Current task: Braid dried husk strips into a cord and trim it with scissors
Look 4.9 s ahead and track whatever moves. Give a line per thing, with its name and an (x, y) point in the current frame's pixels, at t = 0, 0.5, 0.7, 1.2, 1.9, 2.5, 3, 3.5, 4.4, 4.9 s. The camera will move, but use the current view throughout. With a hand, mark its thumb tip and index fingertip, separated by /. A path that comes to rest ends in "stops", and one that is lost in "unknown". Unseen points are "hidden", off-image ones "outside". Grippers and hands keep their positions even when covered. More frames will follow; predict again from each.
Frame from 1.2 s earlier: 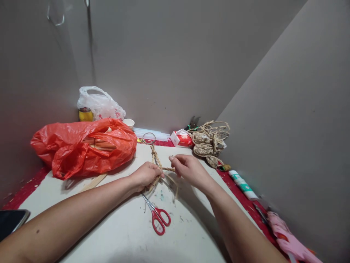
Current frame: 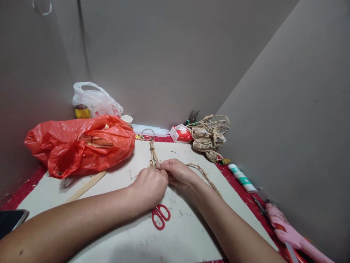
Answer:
braided husk cord: (156, 165) (162, 163) (163, 166) (161, 165) (160, 164) (161, 164) (161, 165) (157, 165) (164, 162) (164, 167)
left hand: (159, 184)/(163, 182) (162, 161)/(162, 169) (165, 166)/(162, 171) (163, 169)/(161, 172) (163, 170)/(159, 174) (164, 167)/(162, 173) (159, 169)/(158, 174) (161, 188)/(164, 186) (168, 162)/(166, 169) (163, 166)/(164, 174)
right hand: (157, 166)/(161, 173) (163, 163)/(164, 169) (164, 167)/(166, 172) (164, 171)/(167, 177) (163, 184)/(165, 192) (160, 164)/(171, 173) (161, 170)/(166, 176) (158, 169)/(166, 175) (167, 165)/(171, 171) (163, 170)/(166, 177)

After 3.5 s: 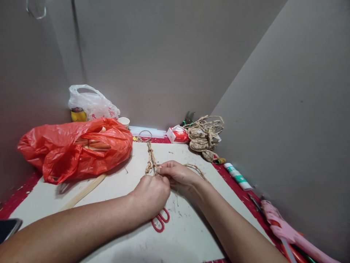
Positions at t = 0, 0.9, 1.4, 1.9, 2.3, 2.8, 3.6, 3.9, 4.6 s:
braided husk cord: (155, 167) (162, 164) (162, 169) (160, 167) (161, 166) (157, 162) (155, 160) (150, 151) (161, 165)
left hand: (160, 190)/(162, 188) (166, 164)/(165, 171) (161, 168)/(162, 175) (164, 169)/(158, 174) (165, 167)/(157, 172) (159, 166)/(158, 174) (172, 180)/(170, 197) (161, 164)/(169, 158) (158, 166)/(161, 169)
right hand: (156, 171)/(165, 177) (165, 167)/(169, 172) (161, 172)/(164, 179) (164, 173)/(169, 180) (162, 186)/(164, 193) (157, 165)/(159, 177) (157, 165)/(158, 166) (157, 165)/(165, 169) (162, 166)/(164, 170)

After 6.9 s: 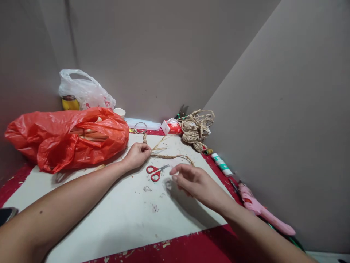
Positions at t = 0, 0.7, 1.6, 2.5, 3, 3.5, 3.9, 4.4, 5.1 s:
braided husk cord: (157, 156) (159, 156) (155, 157) (176, 155) (151, 156) (152, 156) (155, 154) (156, 153) (157, 153)
small red-handled scissors: (156, 172) (168, 182) (171, 170) (152, 142) (164, 155) (163, 162) (161, 159) stops
right hand: (171, 177)/(171, 180) (174, 184)/(176, 185) (171, 178)/(178, 181) (150, 142)/(146, 146) (160, 158)/(163, 167) (161, 166)/(169, 171) (159, 162)/(167, 170) (161, 158)/(169, 171) (160, 158)/(168, 170)

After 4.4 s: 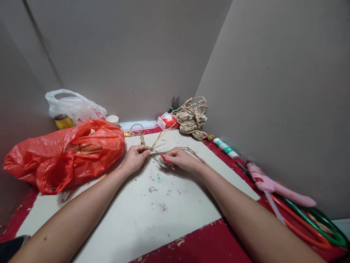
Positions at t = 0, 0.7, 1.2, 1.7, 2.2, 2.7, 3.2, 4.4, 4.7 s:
braided husk cord: (155, 153) (155, 152) (154, 151) (151, 155) (147, 157) (150, 156) (153, 156) stops
small red-handled scissors: (163, 157) (162, 157) (164, 148) (167, 174) (157, 198) stops
pink hot glue gun: (265, 183) (265, 183) (265, 183) (265, 183) (265, 183) (265, 183) (265, 183) (265, 178) (325, 160)
thin husk offcuts: hidden hidden (152, 146) (152, 146) (151, 146) (151, 147) (164, 145) (185, 147) (185, 147)
left hand: (151, 151)/(152, 153) (152, 151)/(153, 153) (153, 150)/(151, 150) (146, 146)/(144, 148) (145, 147)/(144, 149) (146, 148)/(145, 150) (147, 148)/(145, 150) (147, 151)/(144, 152) (149, 152)/(146, 152)
right hand: (160, 158)/(171, 168) (159, 157)/(170, 168) (163, 149)/(176, 157) (172, 181)/(173, 178) (154, 159)/(149, 153) (158, 149)/(151, 147) (169, 147)/(170, 151) (274, 188)/(266, 183) (327, 172)/(299, 167)

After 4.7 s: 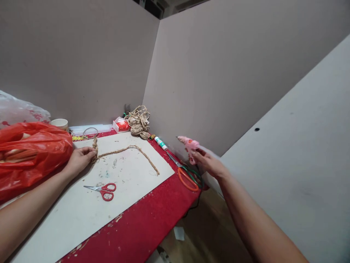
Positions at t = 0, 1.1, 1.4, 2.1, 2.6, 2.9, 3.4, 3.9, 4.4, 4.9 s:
pink hot glue gun: (191, 145) (167, 151) (174, 149) (173, 164) (175, 170) stops
thin husk offcuts: (132, 146) (132, 146) (132, 146) (132, 146) (132, 146) (132, 146) (117, 146) outside outside hidden
right hand: (191, 151)/(186, 151) (169, 161)/(165, 156) (175, 162)/(173, 151) (185, 169)/(175, 162) (168, 167)/(162, 161) (134, 155)/(130, 154) (116, 143)/(117, 145) outside outside outside

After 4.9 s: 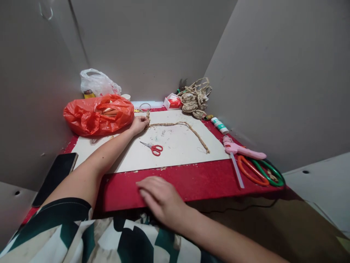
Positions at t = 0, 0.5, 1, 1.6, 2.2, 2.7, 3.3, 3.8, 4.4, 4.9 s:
braided husk cord: (155, 125) (154, 125) (153, 125) (148, 122) (150, 123) (150, 122) (149, 122) (149, 124) (152, 124) (153, 127)
right hand: (142, 198)/(135, 192) (112, 224)/(101, 219) (136, 186)/(131, 188) (153, 125)/(148, 123) (154, 122)/(154, 125) (152, 122)/(151, 124) (152, 121)/(153, 124) (152, 123)/(155, 127) (152, 123)/(156, 124) (152, 125)/(156, 128)

